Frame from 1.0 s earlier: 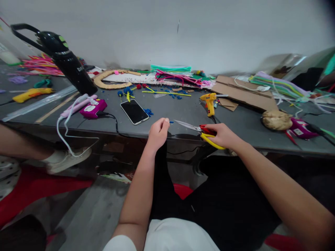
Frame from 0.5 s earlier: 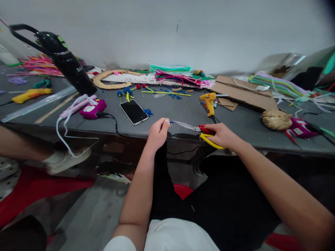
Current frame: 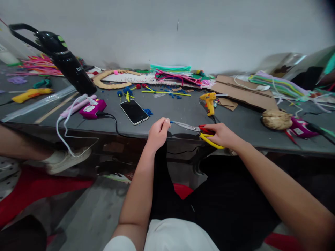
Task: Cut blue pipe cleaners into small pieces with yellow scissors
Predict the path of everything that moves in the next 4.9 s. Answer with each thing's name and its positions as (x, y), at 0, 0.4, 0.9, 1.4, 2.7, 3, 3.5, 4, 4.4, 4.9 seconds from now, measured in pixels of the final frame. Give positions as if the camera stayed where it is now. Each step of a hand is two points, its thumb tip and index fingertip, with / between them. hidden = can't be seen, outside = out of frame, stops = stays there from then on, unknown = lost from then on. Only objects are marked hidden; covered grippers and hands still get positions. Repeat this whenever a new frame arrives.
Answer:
left hand: (169, 120)/(169, 129) (169, 120)/(169, 129) (169, 120)/(169, 128) (170, 120)/(170, 127) (171, 121)/(170, 127) (171, 121)/(170, 127) (171, 121)/(171, 127) (169, 121)/(168, 128) (147, 108)/(145, 110) (147, 104)/(147, 107)
right hand: (205, 137)/(203, 135) (206, 137)/(204, 136) (203, 137)/(206, 136) (203, 136)/(205, 136) (205, 136)/(205, 137) (202, 136)/(206, 136) (204, 137)/(203, 136) (204, 134)/(206, 135) (201, 133)/(206, 132) (198, 136)/(205, 129)

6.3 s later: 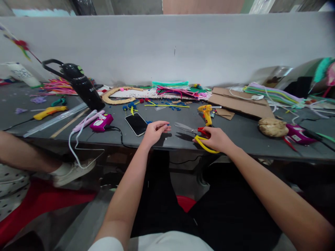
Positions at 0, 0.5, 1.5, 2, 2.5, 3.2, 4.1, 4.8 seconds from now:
right hand: (196, 140)/(207, 139) (193, 142)/(203, 141) (194, 142)/(199, 140) (194, 142)/(199, 140) (195, 141)/(200, 140) (197, 141)/(198, 140) (195, 141)/(202, 141) (198, 141)/(200, 140)

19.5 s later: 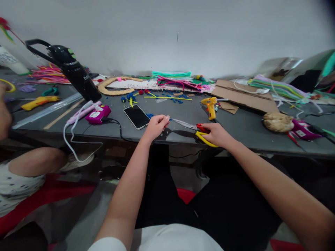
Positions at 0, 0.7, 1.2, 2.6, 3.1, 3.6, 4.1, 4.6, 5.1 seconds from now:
yellow and red handled scissors: (197, 130) (198, 128) (197, 129) (199, 126) (197, 122) (202, 123) (206, 121) (202, 122) (202, 123)
small blue pipe cleaner piece: hidden hidden hidden hidden hidden hidden (178, 103) (178, 110) (179, 111)
left hand: (170, 117)/(168, 125) (170, 117)/(167, 125) (152, 111)/(149, 116) (163, 100)/(162, 101) (170, 100)/(173, 100) (174, 97)/(174, 99) (177, 106)/(177, 106) (177, 111)/(176, 114) (177, 110)/(177, 114)
right hand: (202, 135)/(203, 135) (200, 134)/(206, 135) (200, 134)/(205, 134) (203, 130)/(204, 126) (199, 126)/(202, 123) (200, 127)/(208, 129) (202, 125)/(210, 127) (199, 127)/(208, 128) (201, 129)/(208, 129)

